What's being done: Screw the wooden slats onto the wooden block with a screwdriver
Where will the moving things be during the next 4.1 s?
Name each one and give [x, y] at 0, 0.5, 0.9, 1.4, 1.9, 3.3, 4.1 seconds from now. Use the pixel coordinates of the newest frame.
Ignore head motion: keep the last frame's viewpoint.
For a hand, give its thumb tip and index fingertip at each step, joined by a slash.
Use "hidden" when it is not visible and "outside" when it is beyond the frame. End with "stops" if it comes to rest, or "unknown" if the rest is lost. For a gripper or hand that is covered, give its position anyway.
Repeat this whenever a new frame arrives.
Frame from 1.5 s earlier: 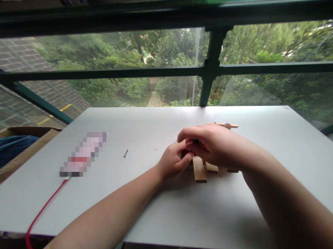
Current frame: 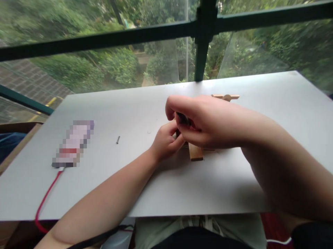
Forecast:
black-handled screwdriver: [183, 120] [181, 120] [183, 114] [183, 115] [182, 113] [185, 124] [187, 126]
right hand: [186, 128]/[174, 123] [189, 129]/[173, 123] [191, 123]/[175, 116] [187, 123]/[176, 117] [186, 123]/[179, 117] [186, 133]/[188, 129] [186, 134]/[186, 130]

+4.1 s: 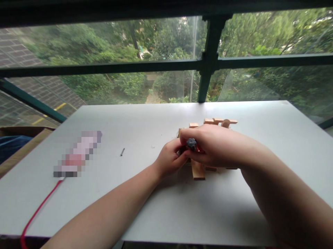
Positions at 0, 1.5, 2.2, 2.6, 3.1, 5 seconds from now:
black-handled screwdriver: [191, 145] [186, 142] [184, 142] [183, 146] [188, 135] [182, 143]
right hand: [190, 152]/[190, 148] [186, 152]/[185, 146] [186, 152]/[185, 146] [187, 153]/[188, 150] [188, 143]/[186, 137] [182, 151]/[177, 144]

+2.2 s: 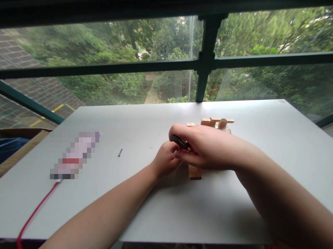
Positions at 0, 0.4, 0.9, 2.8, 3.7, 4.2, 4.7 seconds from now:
black-handled screwdriver: [181, 142] [180, 146] [184, 136] [178, 143] [180, 143] [177, 151] [177, 150]
right hand: [182, 152]/[182, 146] [184, 153]/[185, 150] [184, 143]/[183, 137] [179, 151]/[173, 144] [184, 149]/[181, 147] [180, 157]/[180, 153] [181, 157]/[181, 152]

